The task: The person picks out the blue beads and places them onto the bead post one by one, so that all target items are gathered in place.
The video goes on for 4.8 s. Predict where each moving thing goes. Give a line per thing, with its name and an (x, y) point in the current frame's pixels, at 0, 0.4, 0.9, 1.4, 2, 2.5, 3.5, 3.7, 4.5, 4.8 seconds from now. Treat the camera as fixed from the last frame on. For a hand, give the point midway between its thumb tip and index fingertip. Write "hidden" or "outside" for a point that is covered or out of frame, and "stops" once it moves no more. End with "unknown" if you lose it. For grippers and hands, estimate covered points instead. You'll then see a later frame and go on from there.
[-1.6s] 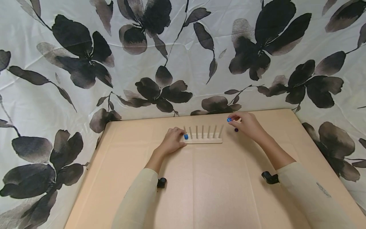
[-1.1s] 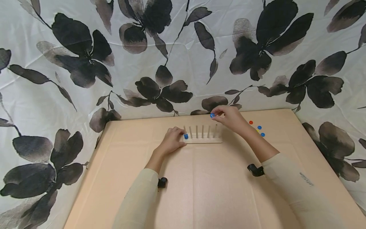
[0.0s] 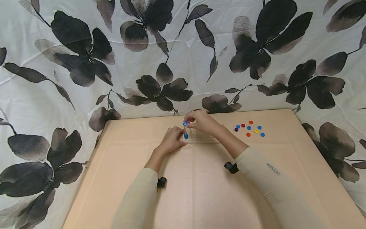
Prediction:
blue bead: (185, 123) (184, 124) (184, 125) (185, 126) (185, 134) stops
right hand: (184, 125) (183, 125) (184, 125) (184, 126) (185, 125) (195, 121) (231, 124) (236, 125) stops

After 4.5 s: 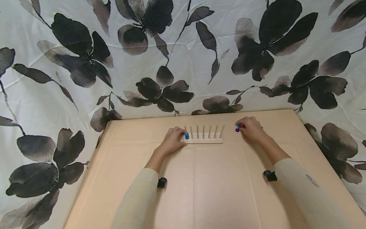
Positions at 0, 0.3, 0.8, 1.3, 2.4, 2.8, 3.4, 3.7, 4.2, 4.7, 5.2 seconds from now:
blue bead: (239, 127) (239, 126) (240, 127) (242, 125) (223, 120) (211, 120) (192, 122) (187, 125) stops
right hand: (238, 127) (238, 127) (239, 127) (241, 126) (222, 120) (209, 121) (190, 124) (185, 126) stops

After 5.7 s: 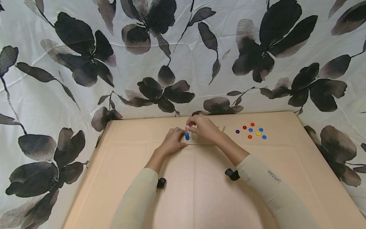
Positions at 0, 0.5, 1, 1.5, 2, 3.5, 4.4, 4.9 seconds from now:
blue bead: (264, 137) (264, 137) (264, 137) hidden hidden (264, 135) (249, 124) (234, 119)
right hand: (186, 127) (195, 123) (215, 121) (238, 127) (259, 132) (265, 137) (251, 125) (234, 121)

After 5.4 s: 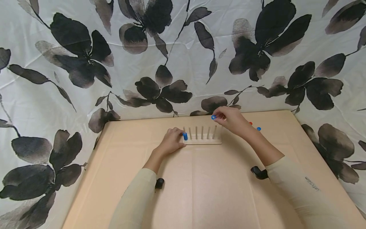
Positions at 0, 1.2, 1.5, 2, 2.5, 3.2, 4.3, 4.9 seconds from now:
blue bead: (213, 117) (184, 125) (183, 126) (183, 127) (184, 127) (185, 133) stops
right hand: (213, 118) (183, 127) (183, 128) (183, 128) (183, 128) (190, 126) (236, 125) (248, 126)

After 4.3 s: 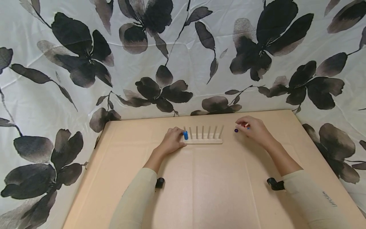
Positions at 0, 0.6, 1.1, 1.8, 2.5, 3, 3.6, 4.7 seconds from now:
blue bead: (249, 128) (249, 128) (249, 128) (249, 128) (248, 126) (240, 124) (221, 120) (189, 123)
right hand: (236, 125) (249, 126) (249, 129) (250, 129) (246, 128) (239, 125) (220, 121) (187, 124)

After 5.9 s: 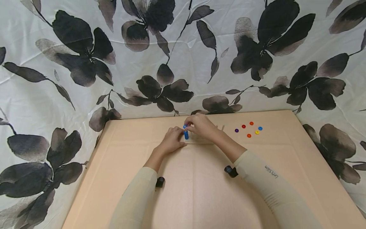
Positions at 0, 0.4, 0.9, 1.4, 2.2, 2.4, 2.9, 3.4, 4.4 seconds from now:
blue bead: (260, 128) (260, 128) (260, 128) (260, 128) (260, 128) (260, 128) (260, 128) (261, 131) (263, 136)
right hand: (184, 128) (184, 127) (187, 126) (202, 125) (243, 123) (252, 123) (260, 125) (262, 131) (263, 136)

